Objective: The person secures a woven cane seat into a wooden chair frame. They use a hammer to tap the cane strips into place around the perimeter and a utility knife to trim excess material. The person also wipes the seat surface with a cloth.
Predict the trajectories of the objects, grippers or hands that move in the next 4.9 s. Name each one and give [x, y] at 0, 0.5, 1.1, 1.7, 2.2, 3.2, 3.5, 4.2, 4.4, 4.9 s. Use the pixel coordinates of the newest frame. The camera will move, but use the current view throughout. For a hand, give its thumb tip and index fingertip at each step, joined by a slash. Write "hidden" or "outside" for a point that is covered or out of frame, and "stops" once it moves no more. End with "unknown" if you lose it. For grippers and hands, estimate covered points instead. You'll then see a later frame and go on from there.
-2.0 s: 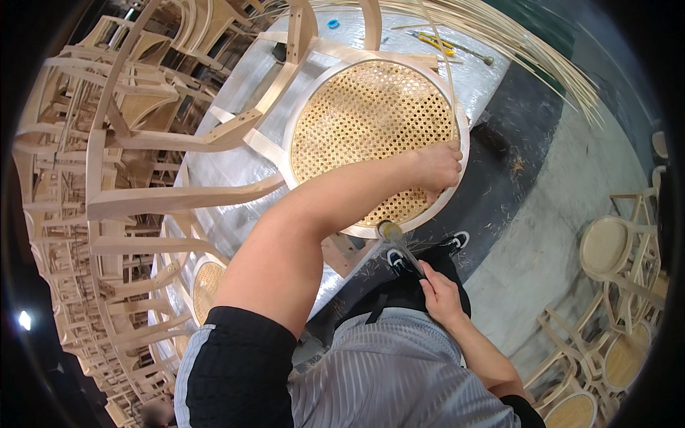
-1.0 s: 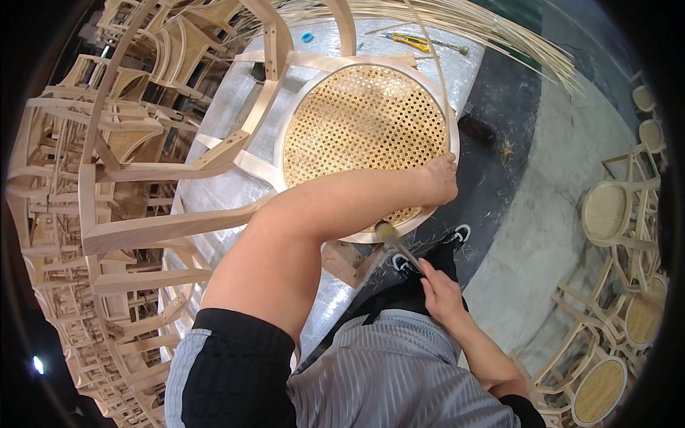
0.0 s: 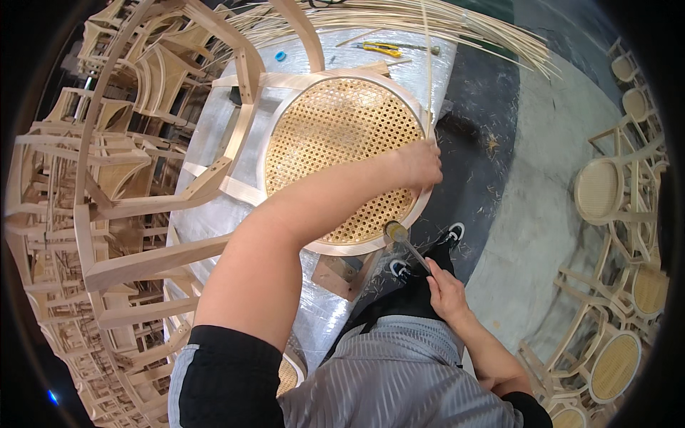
mallet with yellow head and black grip: [410, 247] [431, 240] [425, 228] [434, 217] [449, 212] [445, 189] [444, 189] [447, 178] [467, 173] [448, 159]
long thin cane strip: [430, 107] [424, 105] [413, 90] [406, 90] [403, 83] [395, 82] [402, 80] [374, 60] [369, 64] [382, 64]
left hand: [412, 197]/[427, 181] [418, 187]/[435, 163] [420, 164]/[431, 145] [422, 159]/[426, 145] [422, 153]/[427, 135] [421, 153]/[426, 128] [426, 147]/[430, 130] [413, 101]/[413, 96] [410, 101]/[411, 98] [416, 104]/[416, 100]
right hand: [429, 277]/[428, 257] [445, 272]/[448, 251] [442, 264]/[443, 243] [450, 251]/[452, 230] [456, 246]/[459, 223] [459, 232]/[462, 208] [458, 227]/[459, 205] [467, 215]/[468, 191] [471, 207]/[473, 182] [465, 192]/[463, 167]

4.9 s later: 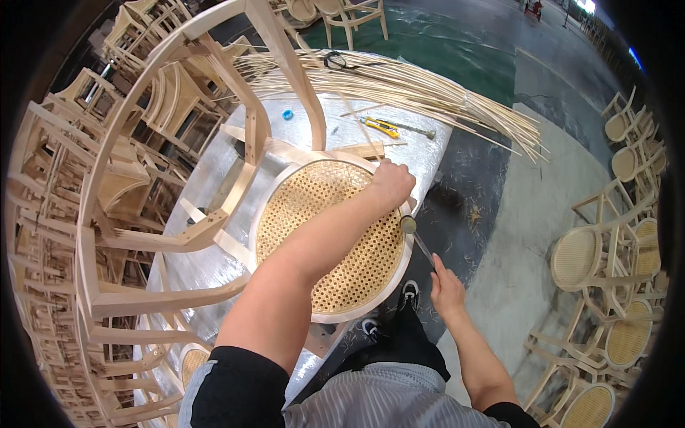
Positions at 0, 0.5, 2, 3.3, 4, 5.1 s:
mallet with yellow head and black grip: [420, 242] [414, 239] [405, 193] [392, 169] [359, 158] [330, 158]
long thin cane strip: [372, 147] [369, 111] [323, 149] [282, 151] [263, 169] [254, 191]
left hand: [398, 189]/[398, 184] [390, 165]/[385, 165] [368, 170]/[367, 166] [334, 159]/[329, 155] [296, 174]/[311, 161] [283, 179]/[295, 164]
right hand: [432, 272]/[433, 250] [426, 273]/[428, 252] [431, 228]/[425, 205] [410, 184]/[394, 164] [396, 168]/[376, 151] [363, 158]/[341, 145]

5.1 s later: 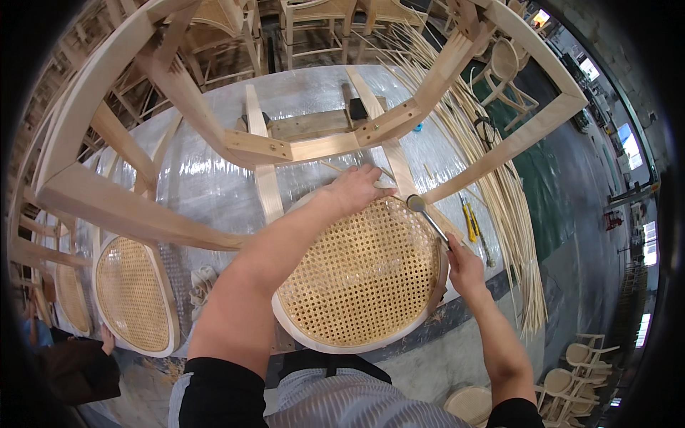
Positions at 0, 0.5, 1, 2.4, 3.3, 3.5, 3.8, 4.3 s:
mallet with yellow head and black grip: [430, 221] [440, 223] [460, 242] [469, 301] [438, 343] [431, 356] [450, 387] [464, 368]
long thin cane strip: [342, 171] [337, 169] [370, 180] stops
crumpled white cloth: [202, 287] [202, 287] [202, 287] [202, 287] [202, 285] [210, 280] [257, 338] [380, 329]
left hand: [377, 192]/[398, 191] [362, 195]/[384, 187] [362, 197]/[376, 179] [262, 249]/[272, 248] [218, 284]/[200, 272] [209, 286]/[199, 272] [264, 350]/[252, 339] [389, 338]/[387, 335]
right hand: [450, 250]/[450, 226] [451, 250]/[451, 228] [470, 267]/[470, 247] [470, 323]/[472, 308] [438, 369]/[440, 355] [435, 377]/[436, 365] [451, 404]/[455, 396] [465, 384]/[467, 376]

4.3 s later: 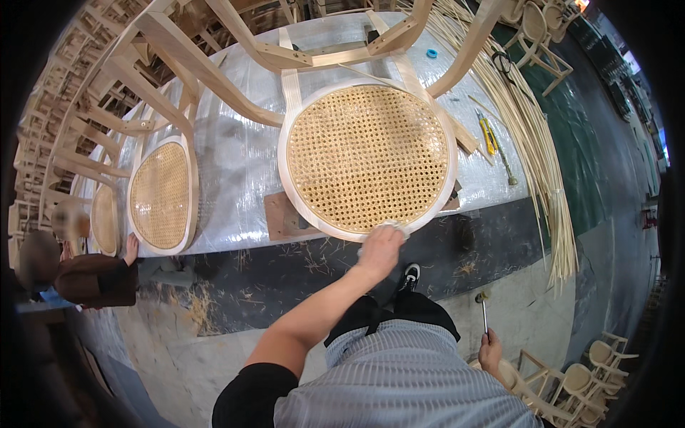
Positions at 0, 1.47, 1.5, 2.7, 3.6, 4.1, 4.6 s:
mallet with yellow head and black grip: [484, 314] [501, 276] [498, 274] [472, 200] [452, 103] stops
long thin cane strip: [372, 77] [372, 77] [372, 77] [372, 77] [361, 88] stops
crumpled white cloth: [392, 230] [346, 228] [324, 228] [246, 177] [251, 160] [255, 147] [255, 147]
small wooden block: [463, 137] [463, 137] [463, 137] [463, 137] [463, 137] [449, 125] [467, 132]
left hand: [400, 241]/[398, 236] [354, 237]/[358, 228] [343, 233]/[346, 225] [241, 176]/[234, 166] [345, 85]/[341, 87] stops
right hand: [483, 332]/[487, 324] [505, 293]/[506, 286] [504, 292]/[505, 286] [465, 228]/[463, 239] [462, 134]/[463, 120] [453, 144]/[454, 120] [463, 151]/[477, 132]

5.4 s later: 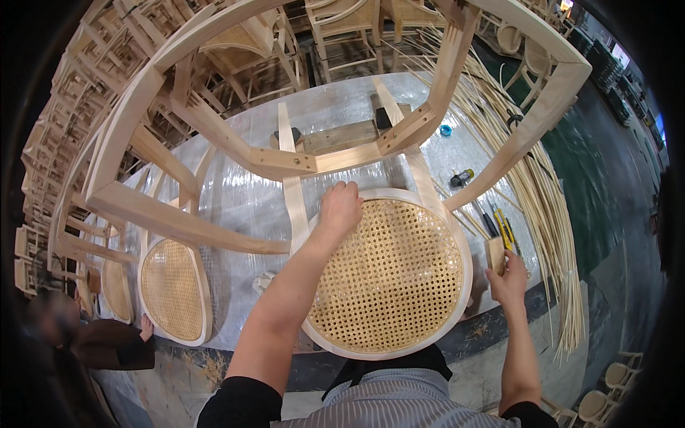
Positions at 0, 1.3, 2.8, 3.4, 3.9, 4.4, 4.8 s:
small wooden block: [496, 255] hidden hidden [492, 254] [467, 196] [344, 185] [351, 187]
right hand: [489, 271]/[507, 250] [411, 198]/[413, 183] [411, 194]/[410, 189] [486, 242]/[490, 229] [462, 203]/[475, 150] [337, 161]/[340, 154] [345, 172]/[347, 167]

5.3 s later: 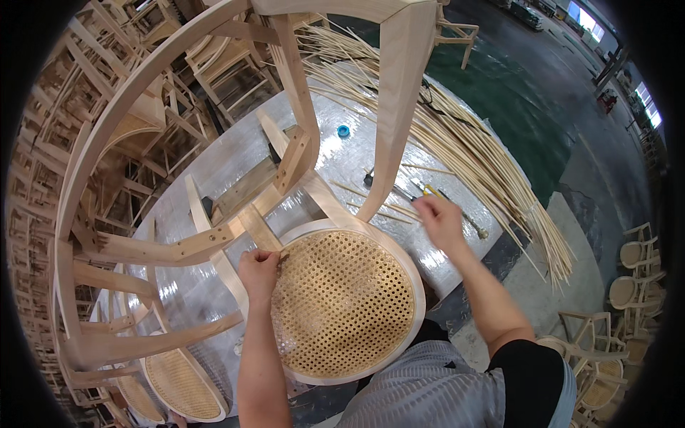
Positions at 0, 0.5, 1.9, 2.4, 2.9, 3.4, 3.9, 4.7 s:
yellow utility knife: [432, 193] [451, 179] [304, 256] [303, 258] [304, 258] stops
left hand: [278, 251]/[270, 256] [281, 250]/[274, 253] [286, 242]/[283, 243] stops
right hand: [418, 209]/[415, 206] [447, 188]/[453, 180] [308, 278]/[308, 254] [308, 280]/[306, 255] [309, 281]/[308, 255] [312, 281]/[312, 255] stops

